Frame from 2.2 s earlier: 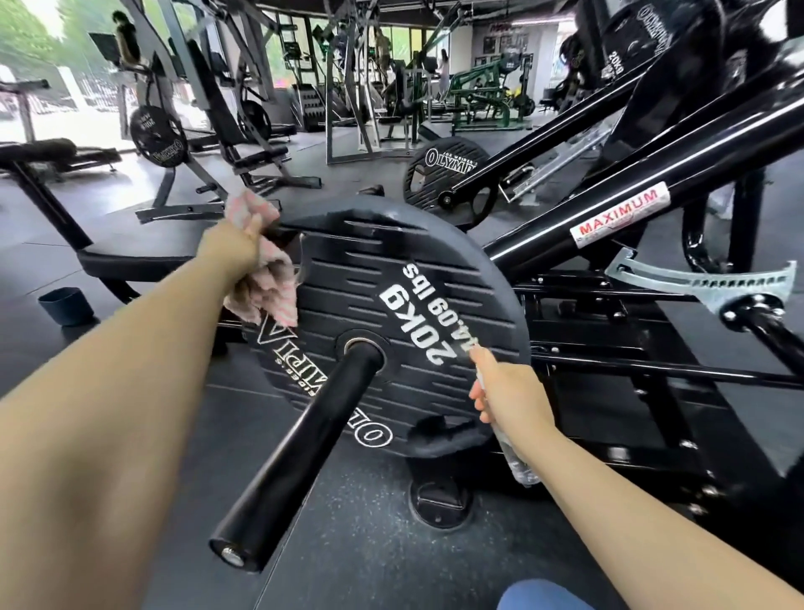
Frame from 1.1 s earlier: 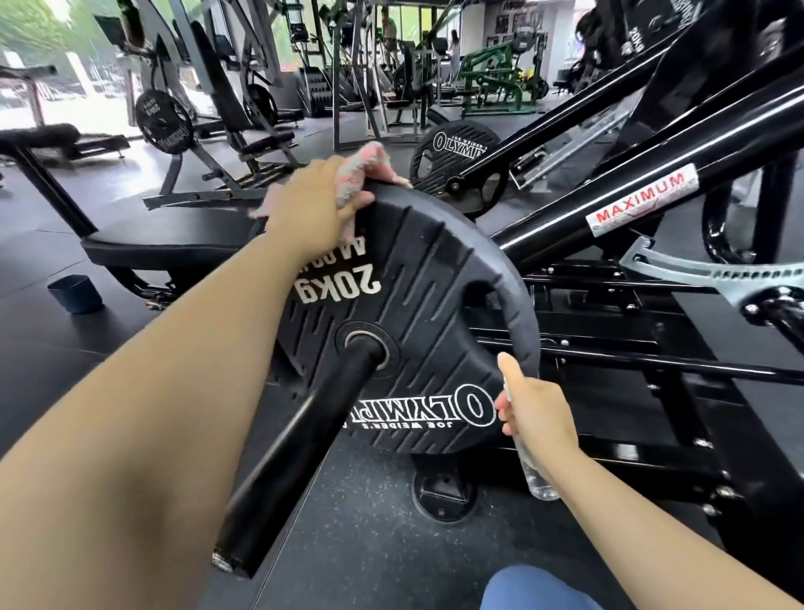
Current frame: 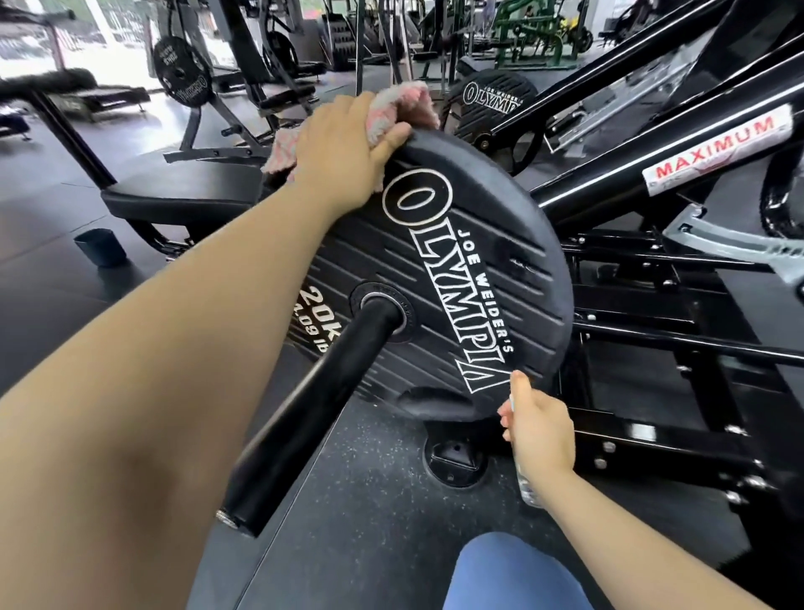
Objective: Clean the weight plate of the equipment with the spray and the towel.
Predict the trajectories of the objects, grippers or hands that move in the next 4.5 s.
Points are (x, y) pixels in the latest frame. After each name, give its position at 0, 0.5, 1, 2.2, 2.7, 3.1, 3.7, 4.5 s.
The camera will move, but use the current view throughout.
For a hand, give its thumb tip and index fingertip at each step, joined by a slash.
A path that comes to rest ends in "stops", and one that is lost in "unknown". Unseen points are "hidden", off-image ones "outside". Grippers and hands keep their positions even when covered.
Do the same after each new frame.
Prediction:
pink and grey striped towel: (371, 126) (299, 162) (289, 196) (288, 297) (325, 229) (338, 307) (371, 276) (351, 365)
small clear spray bottle: (521, 459) (492, 466) (408, 393) (395, 323) (443, 233) (478, 293) (537, 274) (438, 306)
black 20 kg Olympia weight plate: (402, 287) (401, 284) (407, 280) (354, 283) stops
left hand: (414, 117)/(372, 109) (319, 119)/(314, 146) (288, 146)/(292, 168) (240, 231)/(281, 240) (305, 194)/(318, 198) (349, 225)/(320, 230) (325, 233)/(320, 236) (274, 358)/(288, 359)
right hand: (516, 368)/(498, 413) (464, 371)/(458, 425) (383, 335)/(387, 344) (354, 279)/(360, 285) (401, 179)/(397, 187) (435, 248)/(444, 262) (504, 202)/(511, 228) (386, 282)/(408, 283)

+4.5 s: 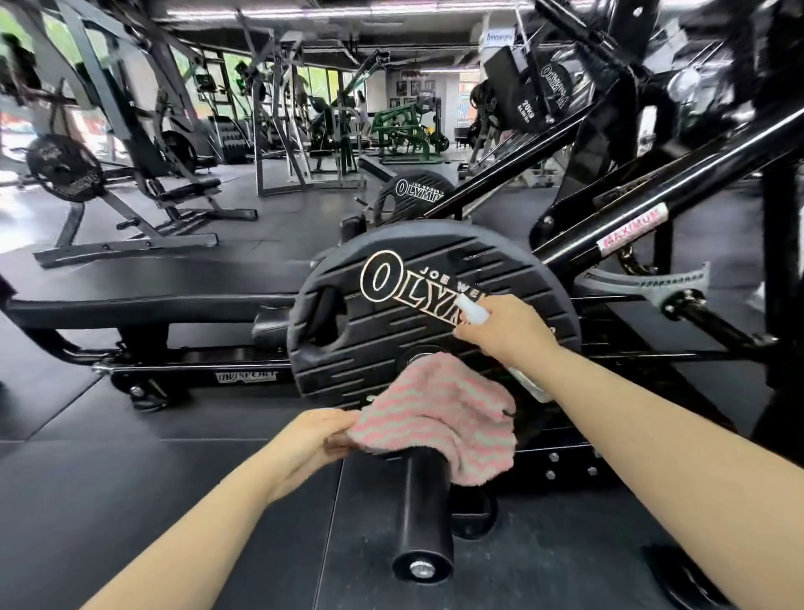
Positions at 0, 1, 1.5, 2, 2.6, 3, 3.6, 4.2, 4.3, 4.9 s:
pink and grey striped towel: (440, 415) (433, 402) (430, 416) (433, 407) (427, 443) (432, 402) (430, 468) (421, 528) (420, 538) (434, 481)
small clear spray bottle: (506, 350) (574, 419) (487, 432) (465, 413) (485, 457) (466, 412) (490, 553) (491, 581) (502, 590) (495, 522)
left hand: (371, 424)/(373, 425) (352, 403)/(351, 407) (439, 381)/(449, 391) (430, 352)/(439, 364) (420, 377)/(431, 407) (428, 346)/(425, 364) (423, 440)/(418, 455) (440, 575)/(414, 495) (425, 576)/(409, 513) (436, 452)/(418, 437)
right hand: (457, 339)/(475, 337) (514, 402)/(509, 387) (442, 424)/(425, 409) (433, 403)/(410, 387) (443, 444)/(413, 401) (439, 400)/(413, 371) (425, 520)/(415, 483) (431, 606)/(414, 498) outside/(419, 508) (449, 468)/(435, 474)

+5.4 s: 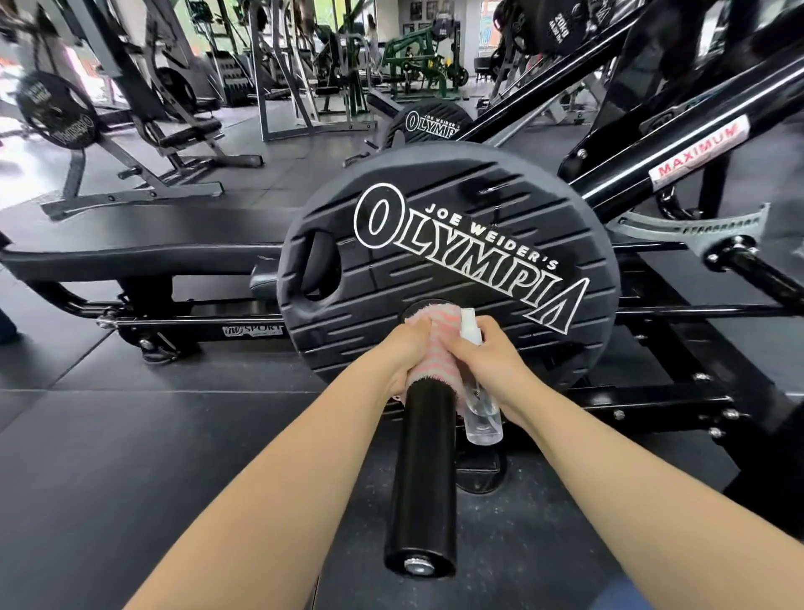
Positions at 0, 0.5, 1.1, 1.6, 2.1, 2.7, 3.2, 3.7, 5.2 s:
pink and grey striped towel: (435, 350) (434, 358) (428, 451) (424, 516) (384, 302) (421, 239) (354, 251) (383, 266) (469, 290)
small clear spray bottle: (477, 381) (498, 392) (511, 523) (555, 597) (556, 252) (518, 225) (523, 228) (460, 219) (559, 264)
black 20 kg Olympia weight plate: (445, 289) (445, 289) (445, 289) (445, 289) (445, 289) (446, 303) (445, 301) (450, 307) (443, 305)
left hand: (426, 321)/(446, 343) (446, 361)/(464, 394) (452, 488)/(465, 501) (393, 504)/(434, 581) (352, 264)/(365, 178) (407, 202)/(380, 141) (335, 224)/(325, 188) (340, 235)/(339, 184) (461, 303)/(485, 264)
right hand: (437, 330)/(448, 327) (446, 357)/(436, 335) (432, 475)/(427, 431) (470, 556)/(454, 535) (518, 229)/(503, 193) (470, 197)/(461, 132) (482, 203)/(471, 136) (426, 191)/(413, 120) (522, 223)/(534, 152)

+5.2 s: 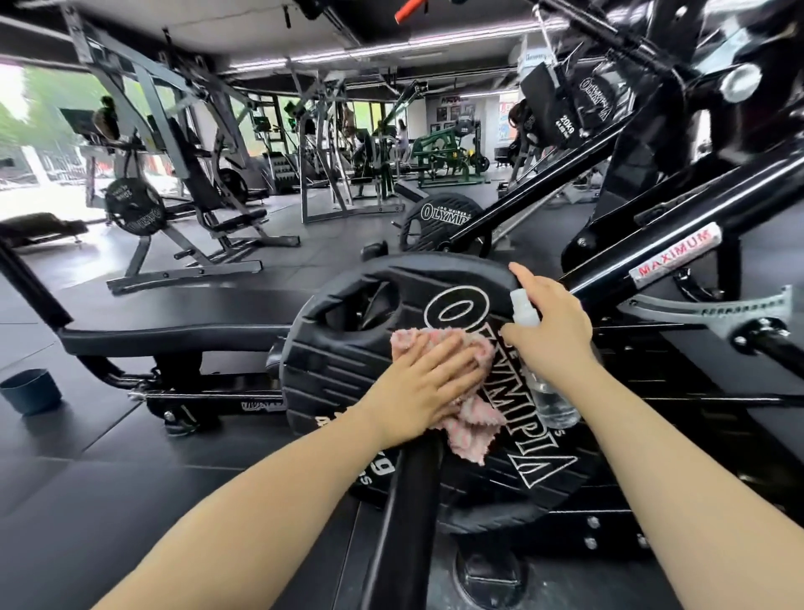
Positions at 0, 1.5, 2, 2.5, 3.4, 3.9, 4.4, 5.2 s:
pink and grey striped towel: (459, 384) (398, 333) (405, 303) (424, 306) (410, 301) (390, 309) (349, 338) (322, 369)
small clear spray bottle: (543, 362) (482, 330) (479, 329) (490, 325) (491, 334) (454, 320) (460, 320) (493, 333)
black 20 kg Olympia weight plate: (437, 396) (444, 395) (450, 394) (440, 388) (389, 381) (399, 385) (398, 389) (418, 383)
left hand: (451, 396)/(474, 358) (410, 266)/(424, 252) (430, 245)/(425, 261) (408, 302)/(425, 253) (405, 297)/(412, 299) (348, 323)/(353, 270) (324, 337)/(314, 279) (320, 327)/(331, 305)
right hand: (504, 322)/(511, 259) (461, 314)/(462, 244) (457, 327)/(464, 258) (467, 322)/(464, 253) (444, 299)/(462, 252) (415, 300)/(415, 254) (420, 299)/(424, 249) (462, 307)/(463, 253)

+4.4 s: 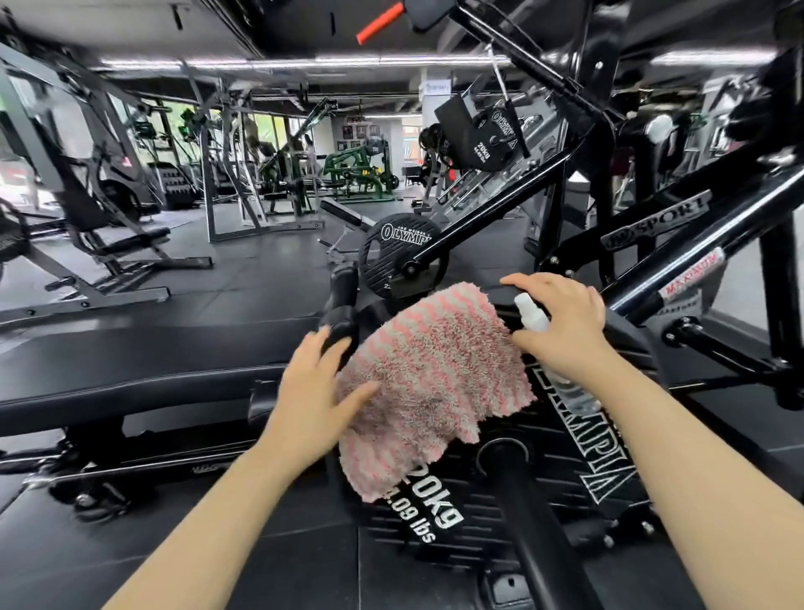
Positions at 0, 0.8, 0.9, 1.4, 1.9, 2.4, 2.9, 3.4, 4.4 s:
pink and grey striped towel: (430, 384) (398, 422) (401, 432) (456, 369) (432, 411) (449, 376) (481, 370) (457, 352) (458, 347)
small clear spray bottle: (555, 352) (591, 363) (593, 364) (597, 376) (610, 376) (597, 377) (601, 379) (612, 376) (570, 369)
black 20 kg Olympia weight plate: (496, 434) (514, 423) (513, 425) (501, 424) (504, 427) (511, 431) (508, 430) stops
left hand: (409, 387)/(368, 319) (393, 374)/(389, 346) (379, 371)/(385, 344) (549, 369)/(545, 311) (470, 380)/(472, 345) (414, 224)/(421, 246) (504, 324)/(543, 264) (439, 328)/(431, 292) (496, 338)/(500, 289)
right hand: (508, 334)/(495, 280) (553, 338)/(539, 283) (559, 340)/(544, 284) (553, 349)/(559, 288) (565, 348)/(565, 287) (552, 355)/(561, 290) (550, 356)/(562, 290) (570, 351)/(574, 289) (530, 343)/(533, 277)

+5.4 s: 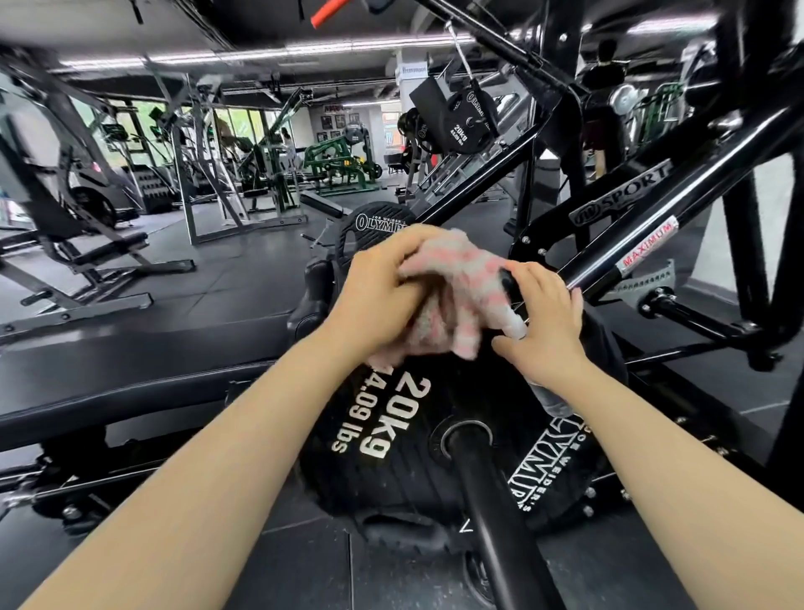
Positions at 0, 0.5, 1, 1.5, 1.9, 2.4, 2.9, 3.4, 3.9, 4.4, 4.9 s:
pink and grey striped towel: (446, 296) (453, 345) (462, 426) (404, 279) (429, 418) (398, 302) (437, 398) (362, 276) (454, 335) (419, 396) (375, 306)
small clear spray bottle: (538, 367) (533, 358) (543, 361) (540, 362) (544, 360) (568, 374) (508, 354) (522, 359) (560, 384) (548, 365) (500, 349)
left hand: (438, 286)/(465, 254) (472, 369)/(462, 311) (439, 429)/(469, 400) (408, 279)/(398, 230) (409, 443)/(436, 407) (354, 332)/(363, 265) (429, 434)/(448, 406) (364, 323)/(366, 270) (442, 368)/(464, 327) (379, 403)/(380, 348) (400, 316)/(397, 271)
right hand: (491, 326)/(501, 262) (492, 328)/(500, 259) (509, 341)/(508, 262) (504, 341)/(508, 263) (508, 342)/(509, 263) (534, 349)/(552, 275) (477, 347)/(473, 266) (500, 349)/(497, 269) (531, 355)/(545, 281) (522, 350)/(538, 271) (477, 338)/(476, 263)

